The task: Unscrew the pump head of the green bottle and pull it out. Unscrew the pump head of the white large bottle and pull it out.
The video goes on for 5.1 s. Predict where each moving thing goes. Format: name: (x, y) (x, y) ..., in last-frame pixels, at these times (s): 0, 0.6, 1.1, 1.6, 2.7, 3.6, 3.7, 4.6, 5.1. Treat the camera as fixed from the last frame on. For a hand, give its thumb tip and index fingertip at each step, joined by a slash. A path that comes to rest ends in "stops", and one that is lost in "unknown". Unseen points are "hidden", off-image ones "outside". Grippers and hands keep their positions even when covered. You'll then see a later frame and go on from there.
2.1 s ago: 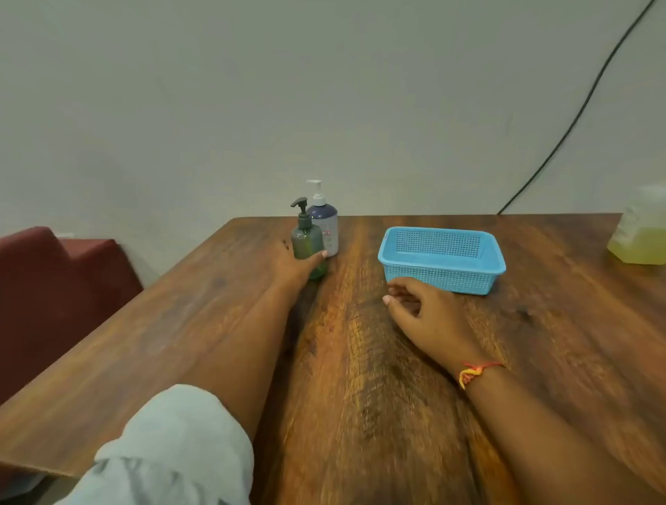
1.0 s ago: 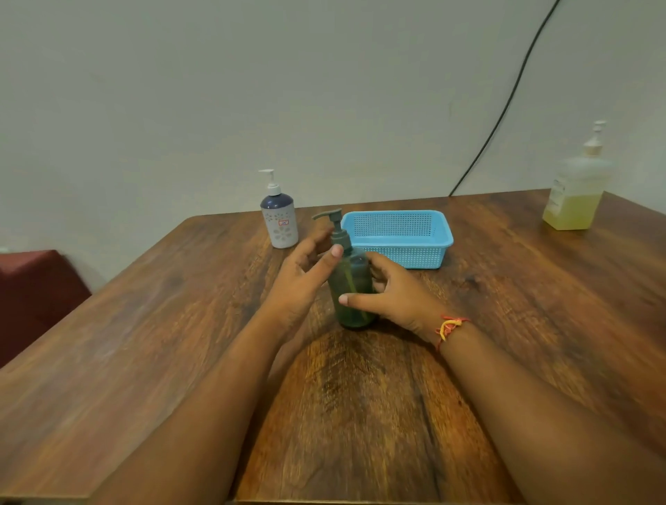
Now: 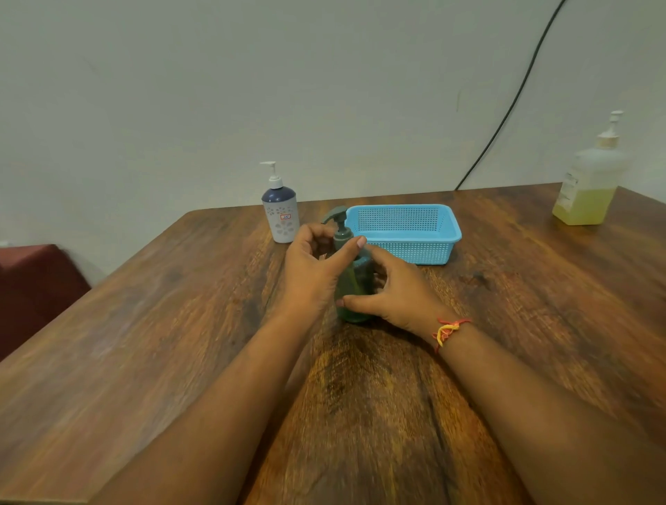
dark green pump head with yellow tube: (343, 236) (353, 233) (352, 233) (347, 235) (341, 227) (231, 177) (246, 194) (321, 280) (338, 293)
left hand: (358, 241)/(341, 232) (347, 244)/(344, 231) (348, 242)/(349, 235) (356, 239)/(357, 229) (349, 234)/(337, 223) (239, 180)/(240, 182) (250, 193)/(244, 202) (328, 273)/(315, 290) (322, 266)/(314, 284)
right hand: (342, 299)/(351, 245) (342, 296)/(355, 248) (343, 298)/(352, 246) (343, 298)/(351, 243) (340, 298)/(352, 242) (337, 298)/(350, 244) (341, 293)/(357, 242) (348, 291)/(366, 244) (350, 295)/(370, 244)

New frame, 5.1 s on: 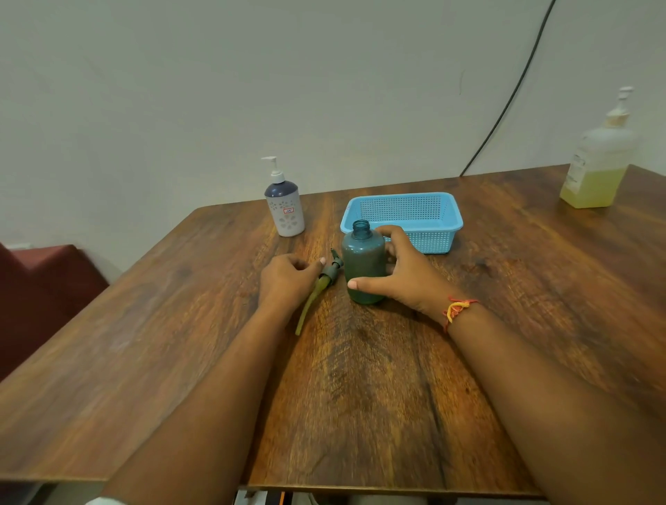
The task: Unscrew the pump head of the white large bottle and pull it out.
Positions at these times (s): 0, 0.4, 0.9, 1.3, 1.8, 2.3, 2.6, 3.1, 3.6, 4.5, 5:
large white bottle with yellow liquid: (597, 168) (597, 168) (597, 168) (597, 168) (609, 163) (569, 187) (529, 221) (465, 279) (456, 280) stops
white pump head with clear tube: (616, 120) (616, 120) (616, 120) (616, 120) (626, 118) (599, 125) (558, 150) (478, 209) (470, 209) stops
left hand: (323, 257)/(316, 274) (328, 206)/(325, 201) (534, 243)/(505, 226) (559, 238)/(520, 214) (558, 238)/(522, 220) (553, 228)/(522, 214) (514, 247)/(494, 219) (458, 268)/(447, 247) (468, 211)/(469, 200) (495, 207)/(461, 196) (472, 208)/(449, 210)
right hand: (350, 284)/(370, 232) (386, 225)/(402, 204) (572, 214)/(626, 209) (580, 199)/(648, 190) (578, 182)/(623, 179) (550, 207)/(579, 194) (520, 245)/(543, 218) (457, 300)/(475, 248) (456, 307)/(463, 256) (457, 308)/(467, 253) (457, 307)/(471, 250)

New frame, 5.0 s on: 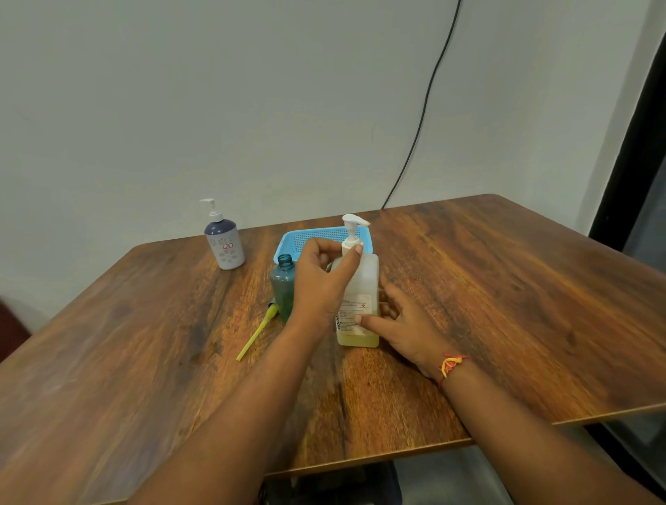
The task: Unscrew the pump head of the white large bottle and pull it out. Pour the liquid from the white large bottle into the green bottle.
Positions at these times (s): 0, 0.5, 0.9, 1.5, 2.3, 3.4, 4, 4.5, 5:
white pump head with clear tube: (352, 247) (352, 247) (352, 247) (354, 248) (360, 245) (343, 176) (271, 108) (221, 298) (226, 326)
left hand: (356, 247)/(343, 248) (359, 249)/(350, 247) (367, 248)/(349, 240) (361, 250)/(344, 246) (363, 245)/(349, 244) (338, 173)/(334, 171) (267, 111)/(264, 118) (232, 301)/(221, 297) (240, 331)/(229, 320)

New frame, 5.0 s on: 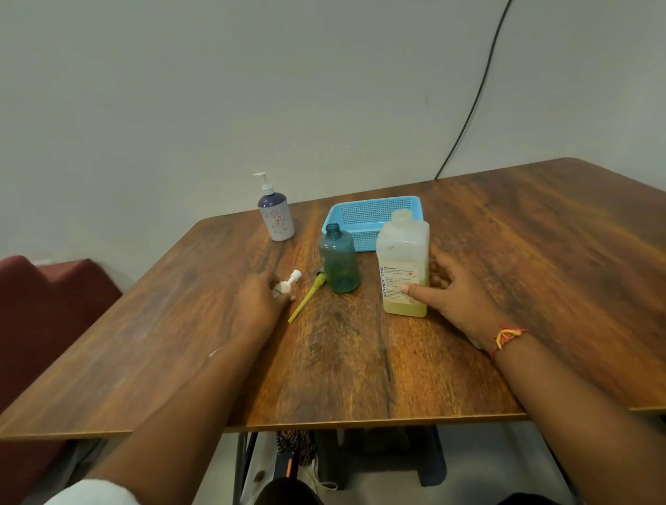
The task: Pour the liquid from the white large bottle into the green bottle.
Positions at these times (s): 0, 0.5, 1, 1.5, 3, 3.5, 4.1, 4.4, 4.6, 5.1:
green translucent bottle: (339, 260) (339, 260) (347, 253) (372, 259) stops
large white bottle with yellow liquid: (404, 266) (406, 269) (409, 259) (444, 235) (440, 229) (436, 225) (433, 219) stops
white pump head with clear tube: (282, 288) (268, 291) stops
left hand: (295, 296)/(285, 286) (323, 264)/(303, 251) (373, 256)/(339, 237) (401, 265)/(361, 238) stops
right hand: (404, 292)/(414, 247) (402, 293)/(421, 249) (391, 268)/(415, 215) (423, 257)/(429, 198) (432, 258)/(416, 188) (432, 252)/(408, 186) (432, 244)/(407, 180) stops

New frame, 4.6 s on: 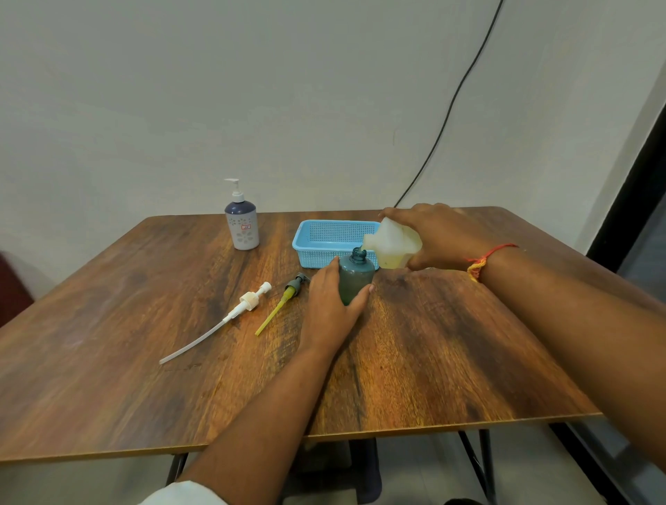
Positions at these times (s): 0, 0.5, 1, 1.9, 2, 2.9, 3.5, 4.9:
right hand: (403, 269)/(383, 209) (403, 265)/(383, 209) (399, 265)/(382, 208) (401, 262)/(381, 206) (401, 262)/(381, 206) (403, 261)/(380, 204) (398, 260)/(378, 203) (404, 254)/(381, 200)

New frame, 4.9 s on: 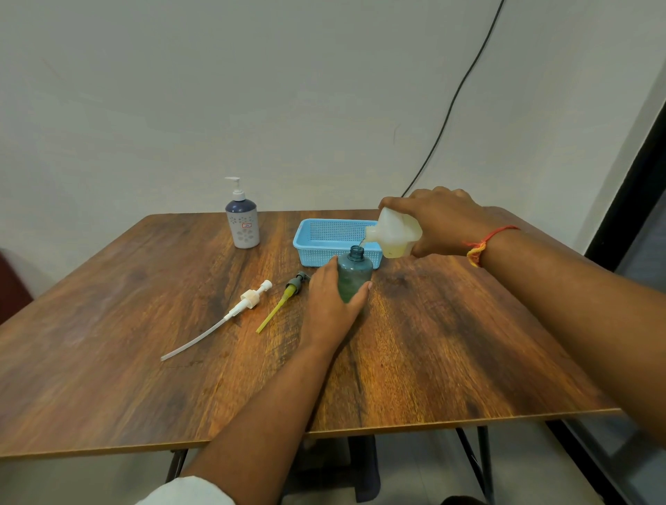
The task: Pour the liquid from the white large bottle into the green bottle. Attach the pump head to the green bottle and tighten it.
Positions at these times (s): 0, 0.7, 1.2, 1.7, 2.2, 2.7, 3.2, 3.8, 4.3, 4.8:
green translucent bottle: (354, 278) (348, 277) (344, 275) (343, 283) (343, 283) (342, 279) (330, 278) (320, 279) stops
dark green pump head with yellow tube: (292, 285) (292, 285) (292, 285) (292, 285) (295, 285) (290, 210) (282, 200) (287, 195) (320, 232) (320, 246)
large white bottle with yellow liquid: (402, 232) (399, 263) (391, 270) stops
left hand: (368, 282)/(337, 254) (364, 279)/(326, 254) (360, 278)/(326, 256) (305, 260)/(304, 258) (278, 297)/(284, 294) (300, 232)/(307, 238) (294, 220)/(305, 225) (298, 221)/(306, 226) (319, 248)/(319, 244) (327, 250)/(323, 239)
right hand: (405, 253)/(382, 199) (379, 271)/(399, 232) (371, 275)/(405, 238) (411, 253)/(425, 252) (342, 291)/(357, 271) (326, 294)/(362, 263) (312, 289)/(344, 261) (306, 293)/(334, 264) stops

